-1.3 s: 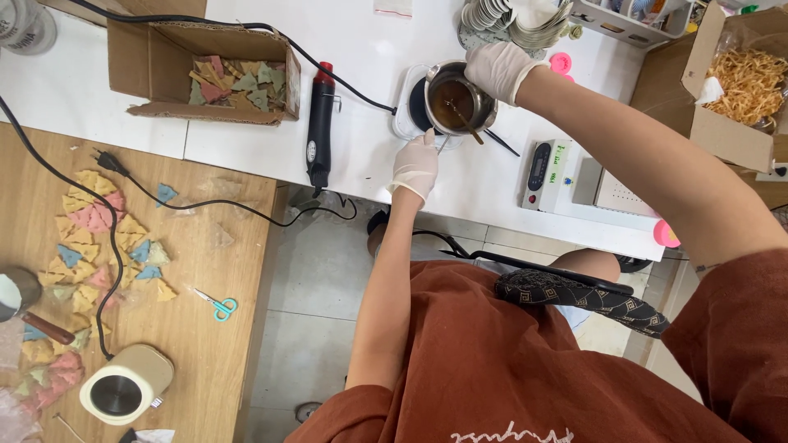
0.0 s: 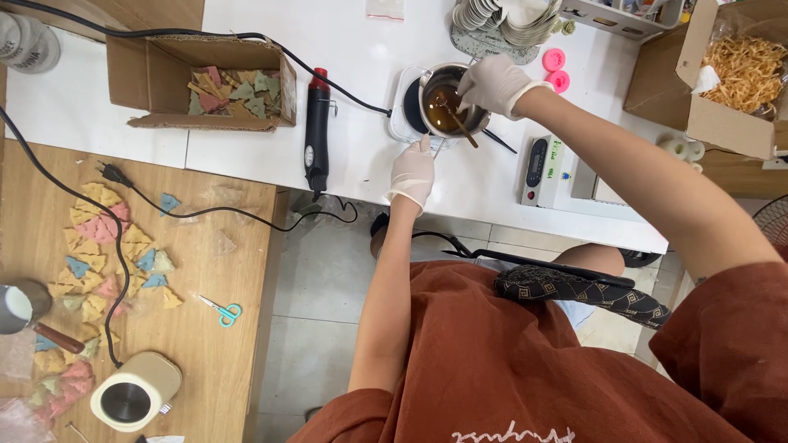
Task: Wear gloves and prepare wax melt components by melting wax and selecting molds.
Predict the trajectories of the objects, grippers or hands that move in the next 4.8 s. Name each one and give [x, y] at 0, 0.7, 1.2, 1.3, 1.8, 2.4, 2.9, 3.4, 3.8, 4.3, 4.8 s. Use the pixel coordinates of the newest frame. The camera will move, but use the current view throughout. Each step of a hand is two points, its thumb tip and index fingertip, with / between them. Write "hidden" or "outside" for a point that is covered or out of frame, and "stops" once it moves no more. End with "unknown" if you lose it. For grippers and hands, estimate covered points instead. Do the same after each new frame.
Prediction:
right hand: [467, 100]/[466, 95] [485, 124]/[492, 119] [504, 116]/[510, 117] [509, 108]/[509, 103] [488, 102]/[486, 93] [485, 114]/[481, 107] [496, 112]/[498, 108] [483, 119]/[492, 121] [484, 98]/[489, 94] [474, 106]/[480, 108] [477, 117]/[477, 112]

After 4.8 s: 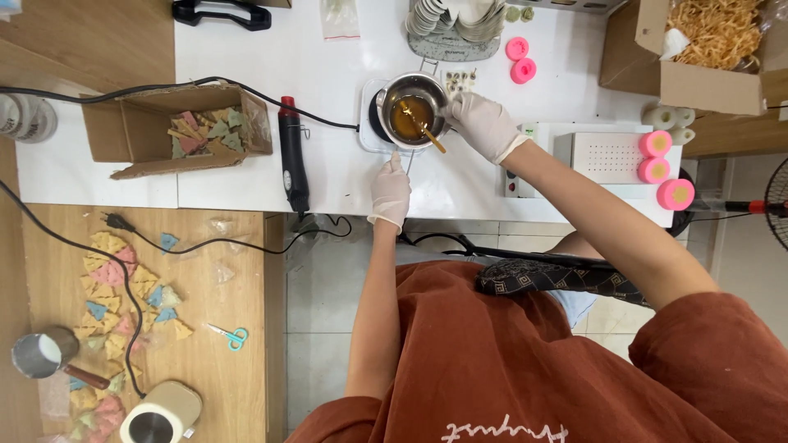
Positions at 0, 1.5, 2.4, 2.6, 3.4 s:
small steel melting pot: [415, 110] [414, 108] [401, 116] stops
left hand: [395, 150]/[410, 170] [395, 153]/[409, 176] [389, 163]/[400, 182] stops
right hand: [446, 119]/[447, 113] [453, 100]/[451, 95] [444, 141]/[461, 140] [432, 149]/[442, 137] [452, 124]/[443, 121]

